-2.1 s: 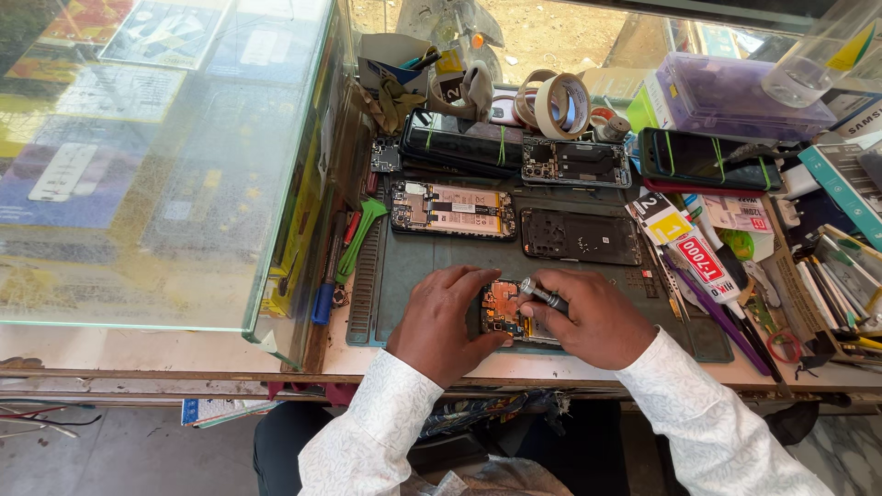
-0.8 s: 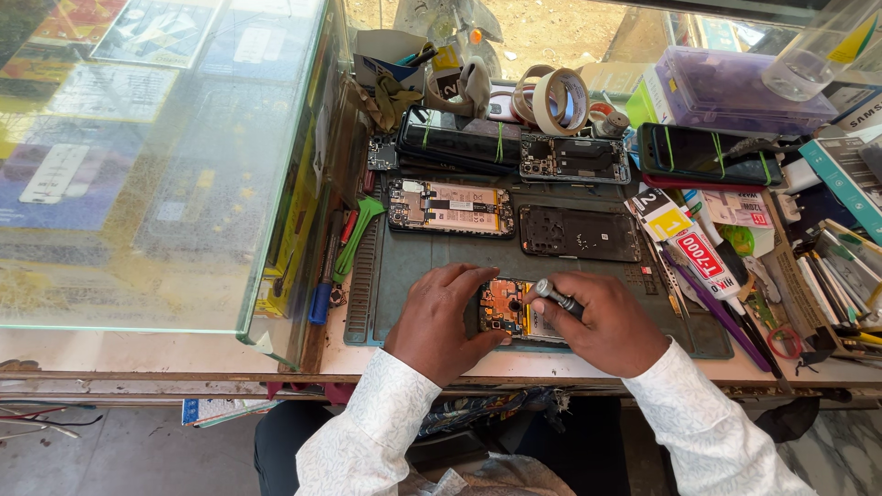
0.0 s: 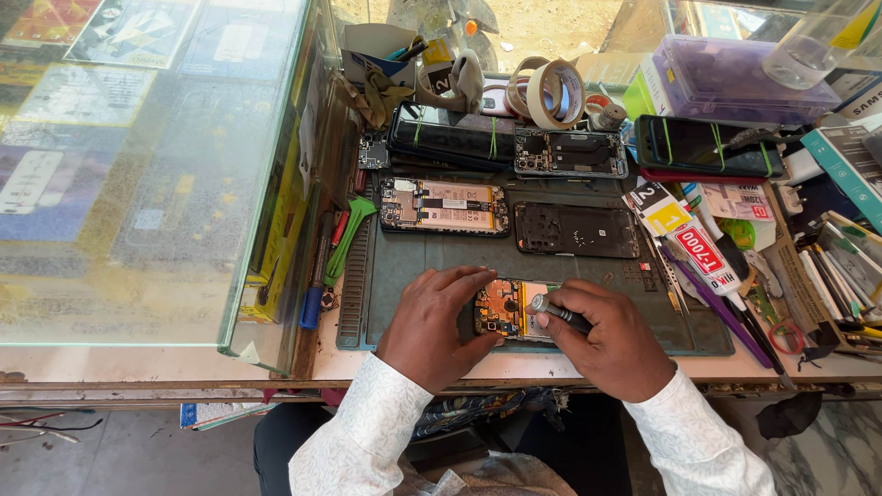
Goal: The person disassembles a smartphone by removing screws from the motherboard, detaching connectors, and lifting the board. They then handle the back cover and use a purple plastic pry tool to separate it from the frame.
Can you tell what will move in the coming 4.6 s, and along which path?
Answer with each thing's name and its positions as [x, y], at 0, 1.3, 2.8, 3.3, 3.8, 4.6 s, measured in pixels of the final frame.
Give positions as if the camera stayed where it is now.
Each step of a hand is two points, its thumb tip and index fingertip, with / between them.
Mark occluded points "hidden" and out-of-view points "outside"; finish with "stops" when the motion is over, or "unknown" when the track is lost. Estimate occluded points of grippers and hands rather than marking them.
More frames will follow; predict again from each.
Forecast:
black precision screwdriver with silver cap: [561, 311] [528, 348] [526, 282] stops
right hand: [538, 318]/[549, 312] [527, 355]/[525, 336] [517, 301]/[524, 281] stops

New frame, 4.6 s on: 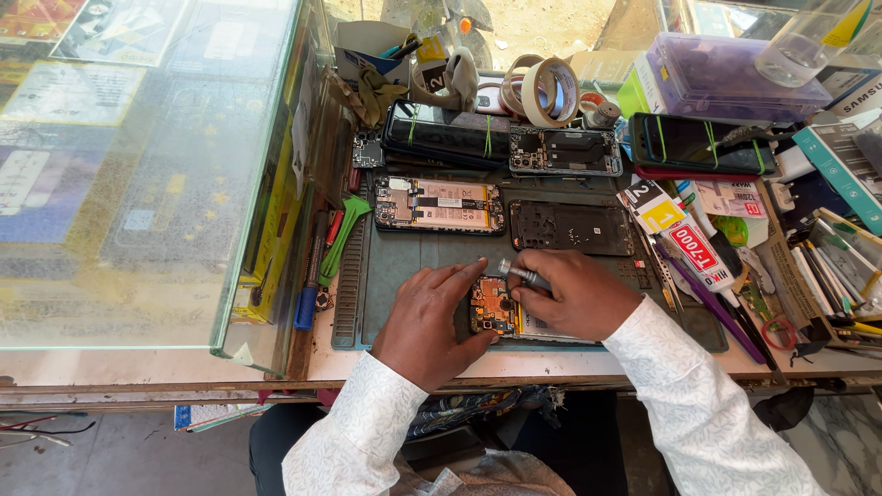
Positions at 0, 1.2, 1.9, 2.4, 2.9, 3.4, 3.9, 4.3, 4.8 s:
black precision screwdriver with silver cap: [525, 274] [526, 296] [531, 290] [527, 295] [550, 293] [552, 292] [487, 278] stops
left hand: [489, 339]/[480, 258] [490, 339]/[481, 259] [488, 339]/[481, 261] [487, 339]/[481, 261] [434, 288]/[460, 244] [482, 333]/[465, 254] [484, 343]/[451, 227] stops
right hand: [516, 296]/[523, 279] [517, 324]/[528, 306] [516, 315]/[523, 298] [512, 324]/[524, 308] [530, 314]/[534, 301] [534, 314]/[543, 291] [479, 296]/[492, 282] stops

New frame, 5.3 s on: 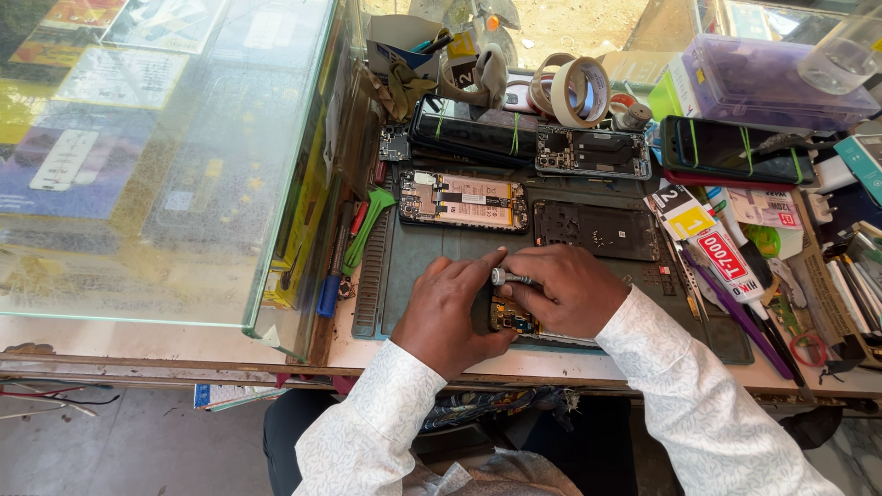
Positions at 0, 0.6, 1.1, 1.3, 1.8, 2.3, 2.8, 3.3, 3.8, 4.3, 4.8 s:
black precision screwdriver with silver cap: [514, 278] [517, 281] [568, 260] [561, 264] [560, 261] [547, 258] [626, 247] [679, 314] [667, 321] hidden hidden
left hand: [508, 341]/[498, 247] [507, 340]/[496, 270] [507, 341]/[501, 270] [506, 341]/[502, 269] [508, 340]/[502, 270] [507, 339]/[500, 268] [508, 338]/[503, 267] [509, 338]/[503, 269] [513, 335]/[494, 263] [519, 346]/[495, 269] [519, 368]/[495, 361]
right hand: [507, 293]/[513, 280] [507, 297]/[516, 285] [547, 269]/[546, 263] [539, 276]/[546, 269] [542, 277]/[541, 266] [529, 267]/[546, 266] [606, 257]/[603, 245] [670, 331]/[664, 303] [655, 336]/[654, 307] [568, 289]/[563, 260] [462, 283]/[465, 275]

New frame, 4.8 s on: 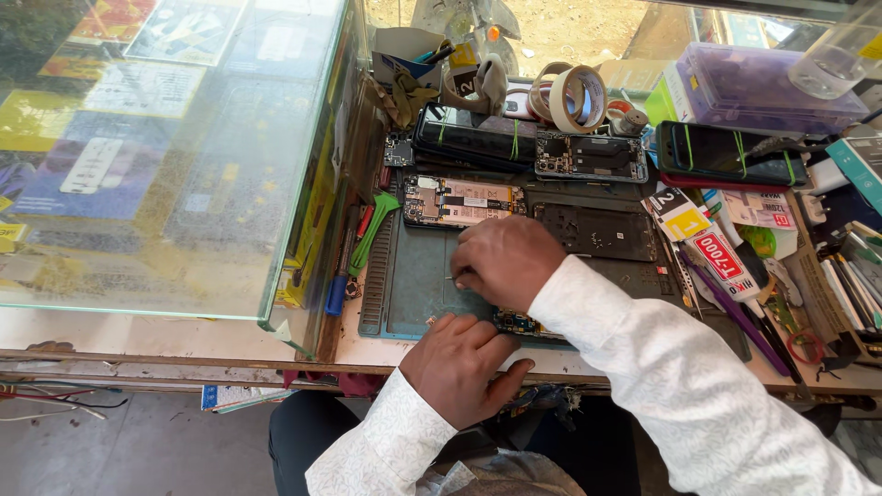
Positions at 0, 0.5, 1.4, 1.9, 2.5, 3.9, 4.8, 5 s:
small thin metal pin tool: [453, 278] [481, 268] [528, 250] [521, 267] hidden [523, 268] stops
left hand: [522, 367]/[499, 360] [531, 359]/[507, 305] [523, 321]/[493, 273] [510, 309]/[499, 271] [510, 306]/[496, 285] stops
right hand: [466, 285]/[468, 277] [517, 252]/[510, 248] [525, 263]/[510, 247] [528, 271]/[517, 254] [533, 278]/[518, 245] [535, 271]/[521, 261] [531, 279]/[516, 271] [533, 278]/[520, 270]

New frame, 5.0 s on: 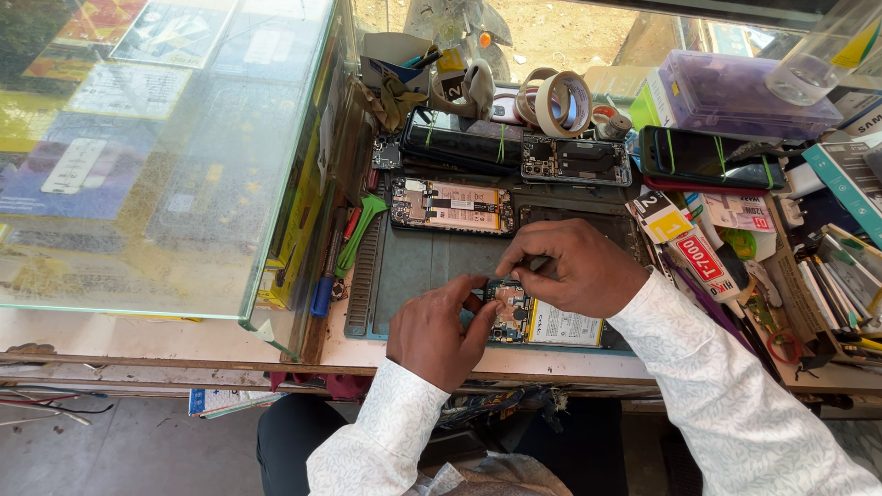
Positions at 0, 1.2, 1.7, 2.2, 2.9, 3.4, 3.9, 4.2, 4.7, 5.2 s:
left hand: [492, 308]/[482, 287] [499, 293]/[496, 282] [501, 294]/[498, 286] [503, 292]/[495, 284] [504, 290]/[499, 282] [504, 286]/[499, 279] [502, 285]/[497, 278] [504, 284]/[498, 277] [503, 287]/[506, 277] [496, 291]/[502, 277]

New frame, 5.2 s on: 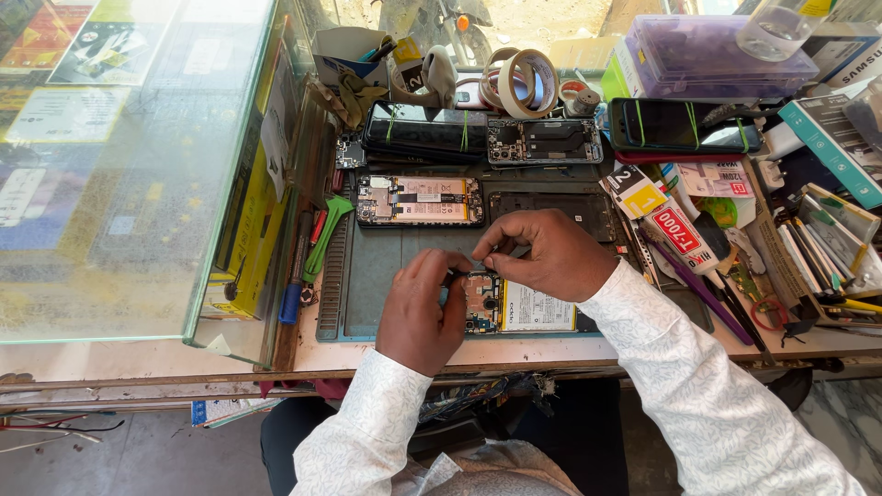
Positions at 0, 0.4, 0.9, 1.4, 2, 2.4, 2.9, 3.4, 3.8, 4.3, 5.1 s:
small thin metal pin tool: [481, 263] [481, 264] [490, 267] hidden hidden hidden hidden [534, 245] [543, 246] [549, 260] hidden
left hand: [459, 284]/[462, 269] [467, 281]/[474, 269] [465, 272]/[468, 267] [465, 272]/[467, 267] [462, 275]/[471, 268] [458, 280]/[472, 268] [462, 272]/[469, 266] [466, 269]/[465, 272] [460, 269]/[466, 263] [455, 268]/[465, 266] [462, 256]/[464, 258]
right hand: [491, 265]/[480, 258] [492, 264]/[481, 259] [503, 265]/[490, 258] [500, 267]/[494, 259] [501, 266]/[494, 259] [500, 268]/[491, 259] [499, 267]/[492, 259] [534, 251]/[533, 244] [551, 260]/[549, 252] [545, 266]/[542, 256] [489, 277]/[488, 253]

